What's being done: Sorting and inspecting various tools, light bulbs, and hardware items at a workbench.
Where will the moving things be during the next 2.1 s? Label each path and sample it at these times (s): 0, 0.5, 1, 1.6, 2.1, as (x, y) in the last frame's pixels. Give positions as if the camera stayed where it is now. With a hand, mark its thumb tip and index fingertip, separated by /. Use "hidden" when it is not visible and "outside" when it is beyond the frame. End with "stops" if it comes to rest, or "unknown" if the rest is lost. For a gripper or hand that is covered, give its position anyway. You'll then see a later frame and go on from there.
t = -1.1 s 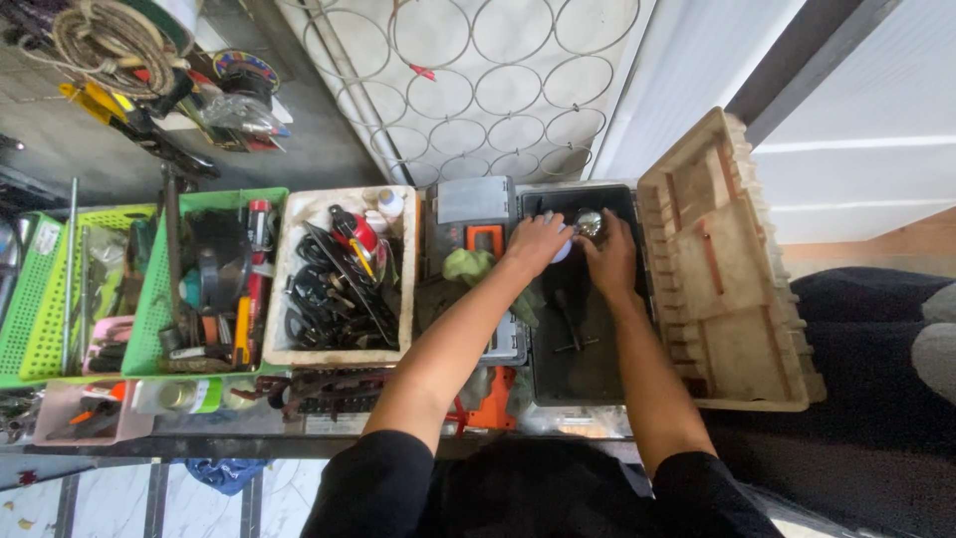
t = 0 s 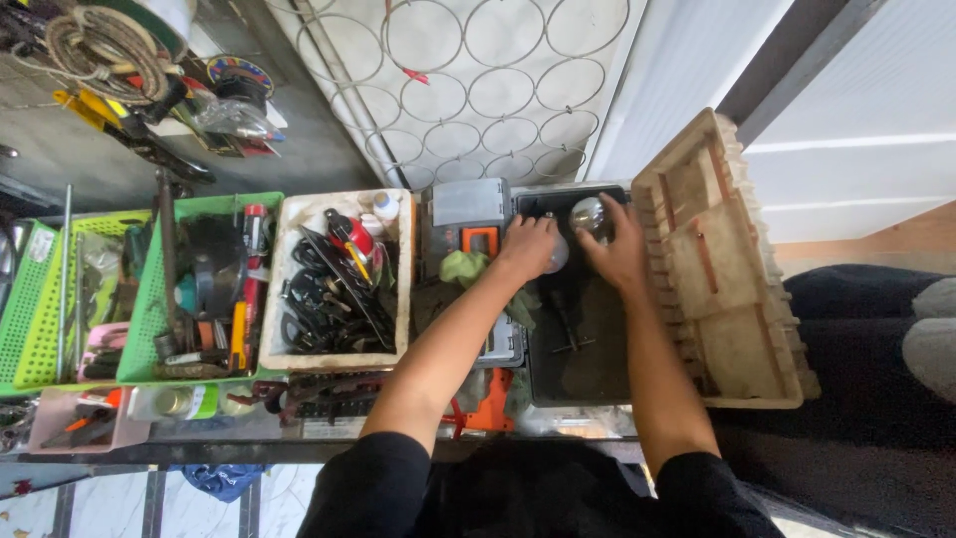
clear and silver light bulb: (589, 217) (585, 208) (580, 225) (579, 233) (577, 233)
left hand: (549, 263)/(552, 224) (573, 214)/(568, 206) (554, 258)/(563, 249) (549, 265)/(561, 252) (553, 264)/(559, 256)
right hand: (580, 231)/(601, 193) (574, 233)/(600, 190) (578, 243)/(598, 227) (571, 267)/(586, 239) (576, 264)/(586, 239)

